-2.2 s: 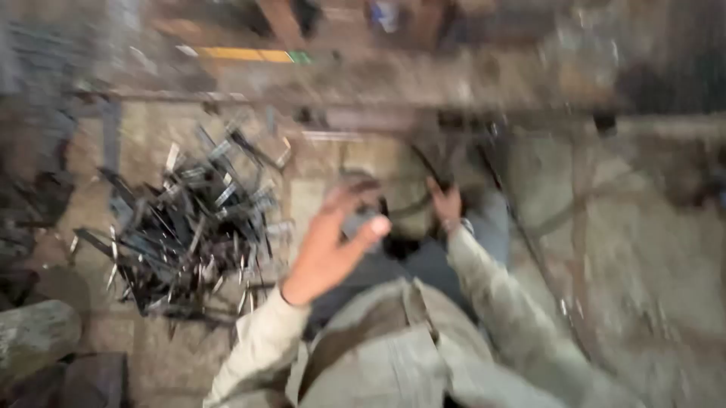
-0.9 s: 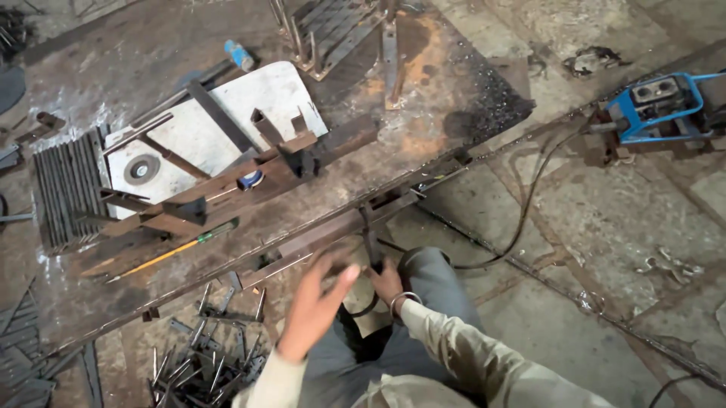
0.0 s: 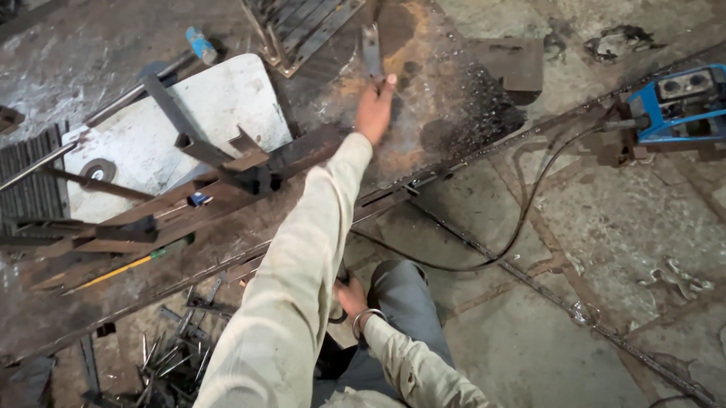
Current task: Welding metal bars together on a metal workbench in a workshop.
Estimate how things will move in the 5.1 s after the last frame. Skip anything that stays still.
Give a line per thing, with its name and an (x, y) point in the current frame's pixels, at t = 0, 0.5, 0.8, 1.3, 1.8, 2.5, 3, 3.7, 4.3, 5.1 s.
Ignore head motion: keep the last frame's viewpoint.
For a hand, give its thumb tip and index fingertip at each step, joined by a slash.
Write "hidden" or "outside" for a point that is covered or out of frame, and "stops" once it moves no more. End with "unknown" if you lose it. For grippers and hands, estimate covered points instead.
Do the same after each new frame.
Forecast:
welding torch: (343, 273) (338, 259) (346, 259) (346, 267) (345, 265) (347, 263) (367, 283) (279, 312) (212, 351) (189, 356)
flat metal bar with two upright pins: (372, 49) (262, 217) (182, 282) (210, 243) (217, 247) stops
left hand: (393, 78)/(387, 86) (159, 194)/(179, 208) (97, 276)/(108, 304) (123, 266)/(130, 265) (93, 280)/(95, 271) (113, 250)/(108, 248) (123, 249)/(114, 246) (134, 253)/(133, 245) (136, 252)/(131, 245) (134, 250)/(138, 255)
right hand: (329, 275)/(333, 276) (327, 279)/(337, 271) (334, 280)/(340, 270) (332, 288)/(342, 273) (331, 289)/(345, 268) (336, 284)/(345, 268) (347, 300)/(352, 301) (283, 334)/(288, 336) (217, 363)/(229, 360) (196, 375)/(209, 364)

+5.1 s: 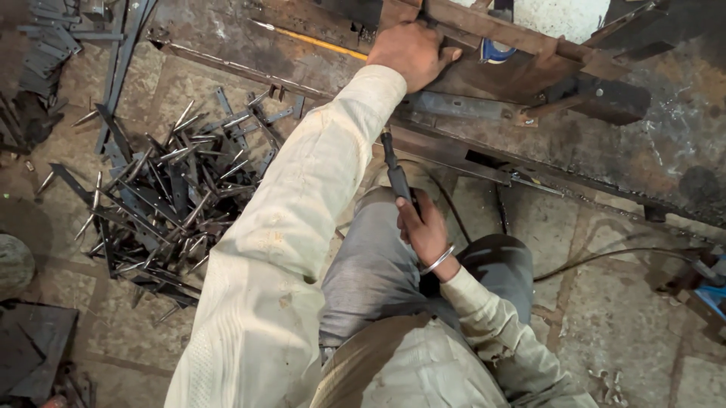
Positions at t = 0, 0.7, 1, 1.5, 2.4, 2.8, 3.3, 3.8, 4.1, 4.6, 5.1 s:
left hand: (459, 51)/(429, 52) (461, 50)/(435, 48) (457, 49)/(431, 39) stops

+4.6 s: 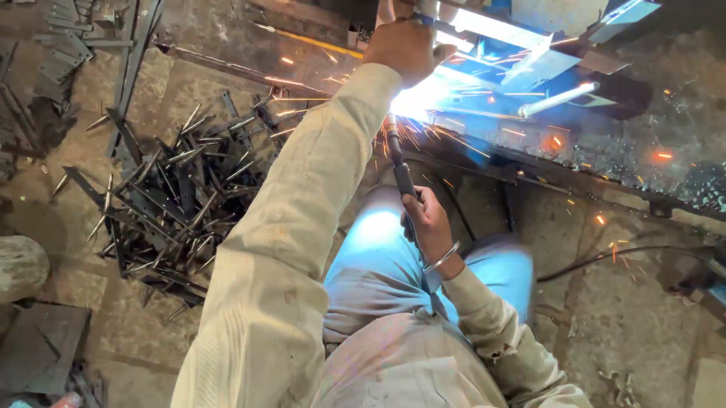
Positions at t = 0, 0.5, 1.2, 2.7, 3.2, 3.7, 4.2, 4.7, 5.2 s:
welding torch: (403, 177) (403, 175) (410, 176) (455, 194) (453, 191) (454, 201) (465, 201) (468, 200) (472, 212)
left hand: (453, 47)/(425, 38) (449, 47)/(422, 42) (453, 47)/(442, 37) (455, 42)/(431, 35) (475, 40)/(442, 24) (476, 45)/(437, 19) (471, 47)/(439, 28) (468, 40)/(434, 28) (464, 29)/(438, 12)
right hand: (405, 196)/(404, 194) (407, 196)/(405, 193) (413, 196)/(408, 191) (456, 205)/(449, 222) (454, 204)/(447, 222) (455, 208)/(442, 219) (462, 206)/(450, 217) (465, 209)/(450, 218) (466, 226)/(459, 219)

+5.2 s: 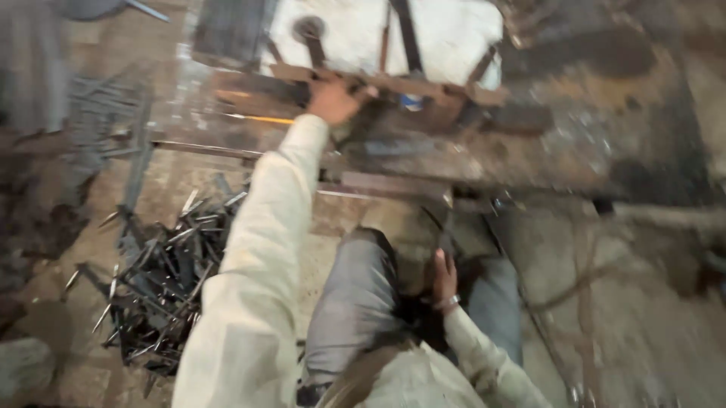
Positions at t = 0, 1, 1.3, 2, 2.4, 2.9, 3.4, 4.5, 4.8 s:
welding torch: (445, 240) (445, 230) (449, 218) (436, 211) stops
left hand: (373, 91)/(358, 84) (373, 115)/(355, 95) stops
right hand: (440, 254)/(436, 250) (441, 253)/(451, 245) (450, 233)/(442, 232) (431, 226)/(436, 240) (431, 225)/(433, 239) (433, 221)/(430, 221) (434, 222)/(429, 223) (434, 222)/(432, 221) (433, 224)/(446, 227)

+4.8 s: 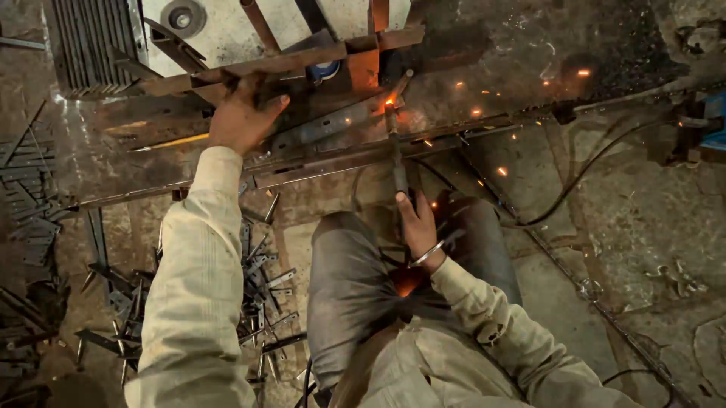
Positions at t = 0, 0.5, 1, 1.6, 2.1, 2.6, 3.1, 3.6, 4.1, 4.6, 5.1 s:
welding torch: (399, 178) (398, 178) (397, 176) (407, 177) (401, 177) (399, 177) (403, 178) (402, 179) (419, 183) (416, 201) (418, 196)
flat metal bar with two upright pins: (328, 124) (328, 124) (328, 124) (328, 124) (328, 124) (328, 124) (328, 124) (328, 124) (328, 124) (328, 124) (335, 147)
left hand: (286, 101)/(256, 75) (288, 103)/(260, 77) (287, 101)/(262, 78) (285, 98)/(255, 72) (288, 100)/(261, 78) (287, 98)/(258, 79) (284, 98)/(253, 73) (287, 99)/(260, 75) (284, 94)/(254, 74) (269, 73)/(248, 96) (260, 129)/(269, 154)
right hand: (400, 195)/(416, 188) (400, 195)/(397, 192) (398, 193)/(397, 188) (407, 194)/(406, 187) (402, 193)/(398, 190) (400, 194)/(397, 192) (404, 193)/(402, 189) (404, 194)/(399, 191) (417, 201)/(411, 198) (407, 222)/(413, 208) (412, 216)/(411, 208)

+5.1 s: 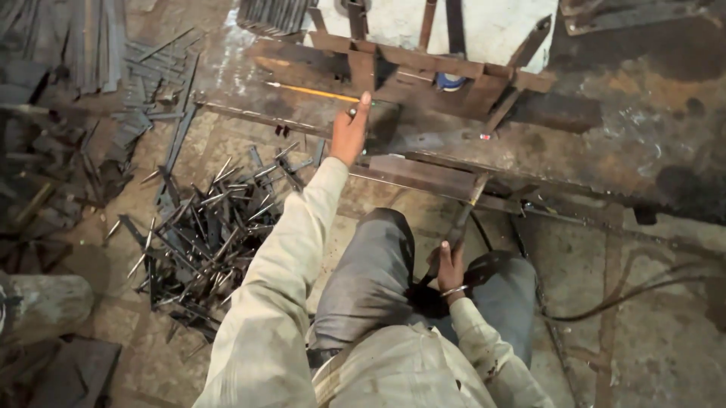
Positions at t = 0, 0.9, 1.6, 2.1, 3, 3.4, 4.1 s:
welding torch: (457, 230) (454, 231) (456, 235) (450, 232) (469, 209) (454, 204) (452, 208)
flat metal bar with two upright pins: (420, 141) (280, 318) hidden hidden hidden hidden hidden
left hand: (368, 101)/(360, 127) (251, 277)/(268, 288) (187, 202)/(177, 206) (455, 167)/(444, 142) (555, 156)/(544, 127) (635, 77)/(619, 75) (588, 6)/(576, 4)
right hand: (444, 244)/(445, 239) (445, 239)/(448, 227) (445, 247)/(445, 244) (441, 243)/(443, 239) (462, 221)/(464, 214) (452, 216)/(460, 211) (447, 220)/(455, 216)

